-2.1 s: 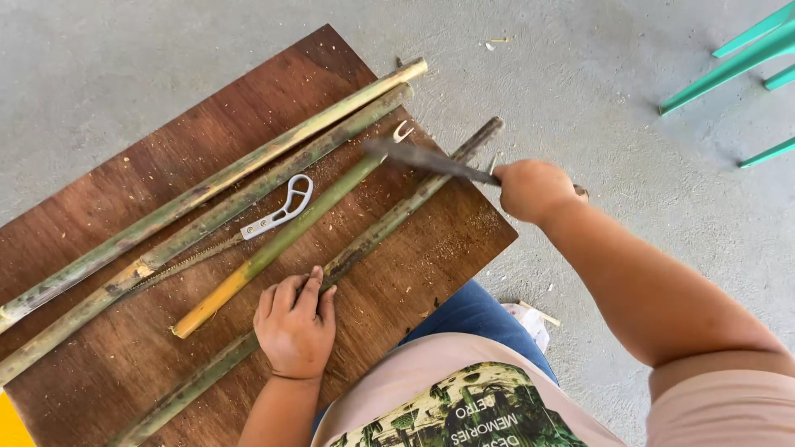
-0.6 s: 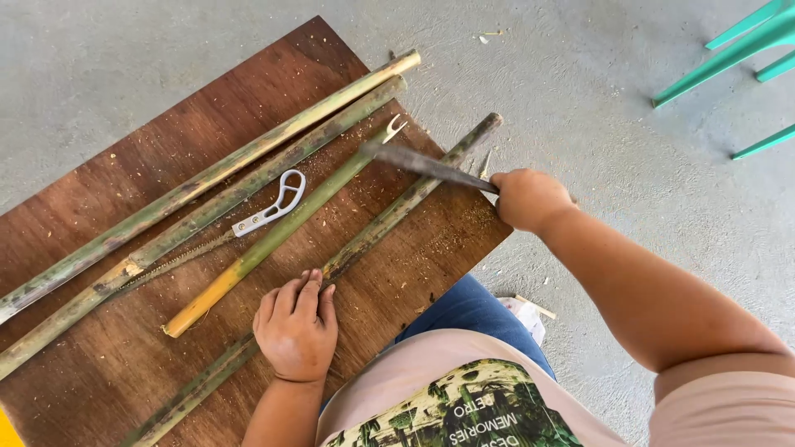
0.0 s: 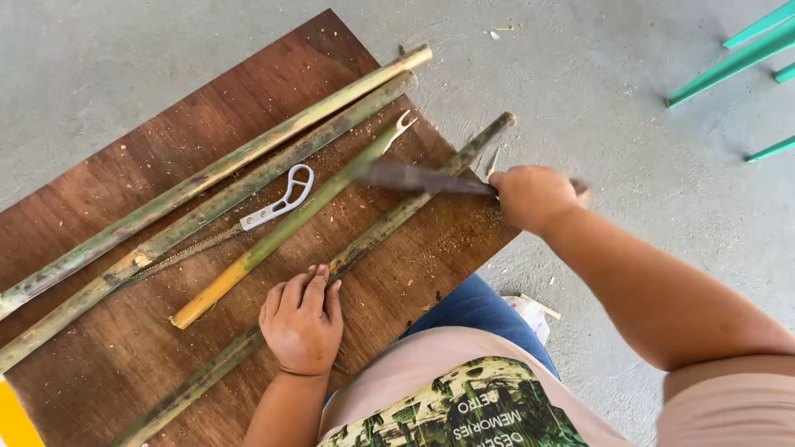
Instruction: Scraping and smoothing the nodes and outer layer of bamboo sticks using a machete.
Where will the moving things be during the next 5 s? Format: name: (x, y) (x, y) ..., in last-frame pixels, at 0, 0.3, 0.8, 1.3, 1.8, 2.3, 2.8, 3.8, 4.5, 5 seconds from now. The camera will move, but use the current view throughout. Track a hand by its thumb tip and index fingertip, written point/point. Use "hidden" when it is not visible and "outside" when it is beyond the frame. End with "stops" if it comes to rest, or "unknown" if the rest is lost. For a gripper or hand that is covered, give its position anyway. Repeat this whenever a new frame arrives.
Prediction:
machete: (457, 185) (473, 167) (512, 134) (498, 152) (486, 175) (522, 137) (506, 158) (354, 237) (614, 163) (499, 176)
long mottled green bamboo pole: (316, 287) (316, 285) (316, 282) (315, 281) (317, 287) (314, 286) (312, 288) (247, 338) (268, 331) (284, 297)
left hand: (333, 278)/(322, 268) (333, 278)/(322, 268) (332, 279)/(320, 268) (330, 280)/(319, 271) (331, 283)/(320, 274) (330, 283)/(317, 273) (329, 287)/(317, 274) (268, 364)/(242, 360) (362, 278)/(347, 254) (376, 232)/(350, 220)
right hand: (519, 184)/(510, 180) (530, 179)/(520, 174) (545, 184)/(547, 179) (539, 194)/(535, 184) (536, 190)/(531, 182) (554, 184)/(554, 176) (546, 192)/(546, 184) (392, 265)/(399, 233) (598, 223)/(591, 189) (535, 205)/(544, 200)

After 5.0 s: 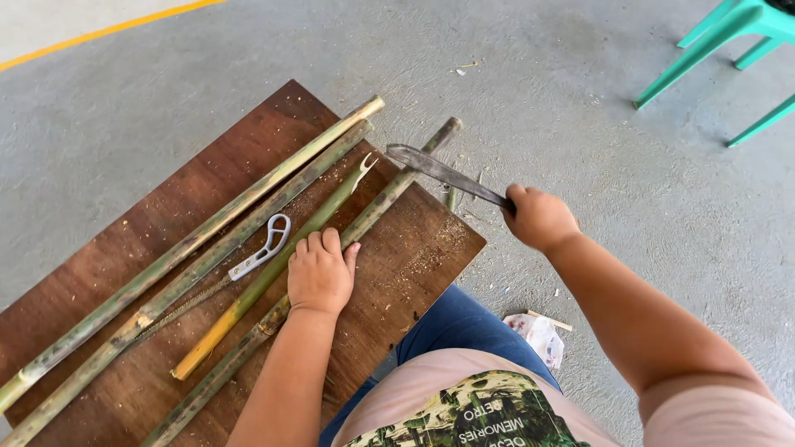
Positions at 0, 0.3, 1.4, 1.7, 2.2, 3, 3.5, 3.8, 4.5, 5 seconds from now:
machete: (470, 185) (458, 170) (438, 171) (446, 151) (443, 127) (424, 179) (444, 122) (438, 127) (426, 147) (436, 121)
left hand: (357, 248)/(332, 239) (360, 243)/(337, 239) (361, 237)/(340, 232) (361, 237)/(339, 229) (360, 236)/(340, 227) (356, 237)/(348, 218) stops
right hand: (505, 208)/(515, 203) (497, 200)/(498, 194) (485, 189)/(477, 184) (489, 183)/(483, 176) (487, 166)/(476, 162) (479, 187)/(472, 182) (484, 169)/(478, 166) (479, 173)/(475, 171) (475, 173)/(467, 169) (478, 156)/(470, 153)

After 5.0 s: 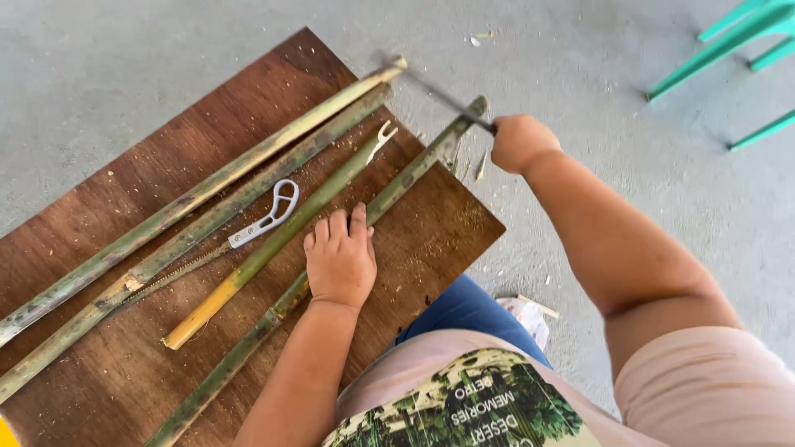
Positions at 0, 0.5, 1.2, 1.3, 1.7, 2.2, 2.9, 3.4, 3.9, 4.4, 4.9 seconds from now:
machete: (460, 108) (437, 171) (455, 146) (484, 96) (473, 137) (469, 116) (468, 114) (473, 124) (461, 118) (447, 127) (446, 130)
right hand: (502, 149)/(492, 145) (492, 177)/(483, 170) (504, 174)/(496, 169) (517, 153)/(513, 145) (513, 179)/(512, 170) (505, 170)/(503, 161) (501, 162)/(499, 154) (505, 172)/(502, 165) (502, 163)/(497, 152) (496, 163)/(490, 156) (495, 162)/(489, 154)

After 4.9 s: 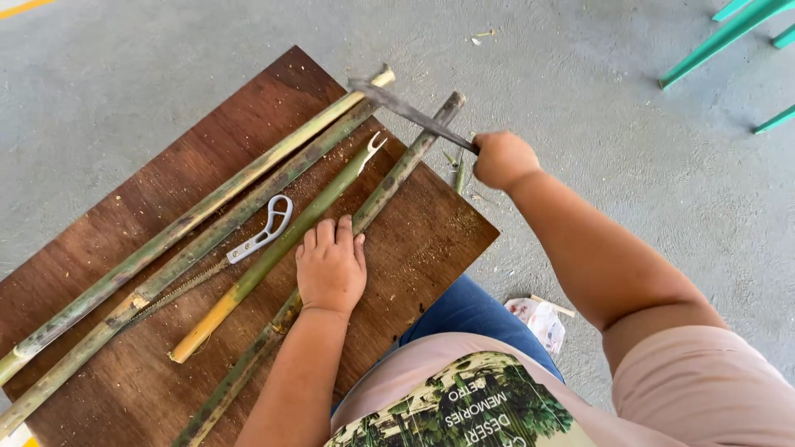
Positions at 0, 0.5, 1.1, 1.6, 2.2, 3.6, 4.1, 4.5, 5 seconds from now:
machete: (435, 127) (471, 104) (448, 119) (433, 146) (454, 105) (441, 157) (452, 146) (450, 153) (464, 98)
left hand: (359, 235)/(346, 215) (361, 240)/(351, 212) (358, 243)/(353, 213) (359, 242)/(354, 212) (361, 244)/(356, 213) (361, 246)/(357, 214) (361, 250)/(357, 214) stops
right hand: (485, 155)/(480, 147) (507, 159)/(504, 150) (487, 158)/(485, 155) (482, 168)/(477, 162) (490, 158)/(486, 152) (483, 193)/(483, 185) (500, 193)/(500, 184) (497, 183)/(496, 175) (495, 156)/(495, 147)

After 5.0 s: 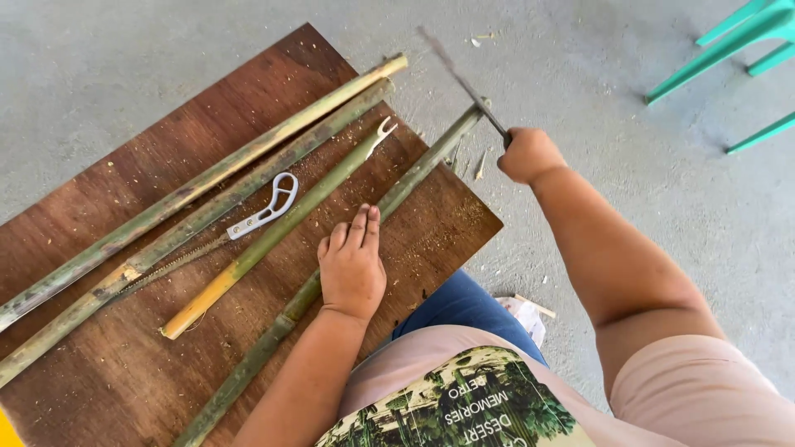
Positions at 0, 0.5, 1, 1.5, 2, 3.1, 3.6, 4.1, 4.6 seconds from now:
machete: (478, 102) (457, 157) (477, 102) (471, 135) (473, 109) (473, 106) (450, 156) (475, 96) (447, 153)
left hand: (372, 246)/(373, 208) (372, 243)/(375, 206) (373, 241)/(379, 211) (374, 241)/(380, 212) (379, 244)/(382, 213) (383, 245)/(383, 216) (385, 247)/(385, 218) (387, 247)/(386, 220) (388, 242)/(389, 226)
right hand: (505, 161)/(505, 151) (506, 182)/(504, 174) (506, 157)/(505, 149) (517, 176)/(516, 168) (507, 164)/(507, 155) (508, 162)/(508, 152) (499, 181)/(496, 173) (504, 160)/(504, 153) (499, 178)/(499, 171)

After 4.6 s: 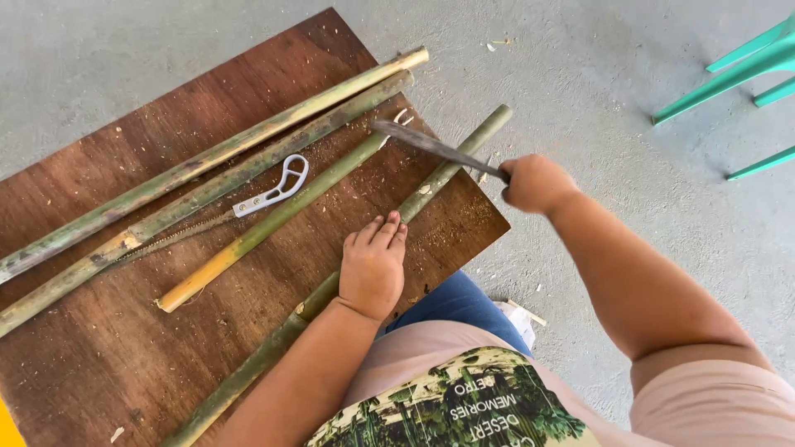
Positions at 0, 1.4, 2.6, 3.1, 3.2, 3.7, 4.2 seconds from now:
machete: (462, 158) (450, 168) (479, 135) (496, 109) (458, 161) (501, 122) (489, 144)
long mottled green bamboo pole: (314, 303) (322, 306) (322, 306) (323, 305) (323, 307) (325, 316) (317, 298)
left hand: (400, 240)/(402, 224) (403, 247)/(407, 234) (406, 253)/(408, 240) (405, 252)/(407, 236) (406, 251)/(407, 237) (409, 251)/(397, 222) (398, 245)/(393, 220)
right hand: (512, 188)/(511, 181) (505, 193)/(498, 183) (521, 177)/(518, 172) (527, 167)/(529, 159) (513, 187)/(511, 176) (539, 177)/(540, 172) (509, 173)/(528, 181)

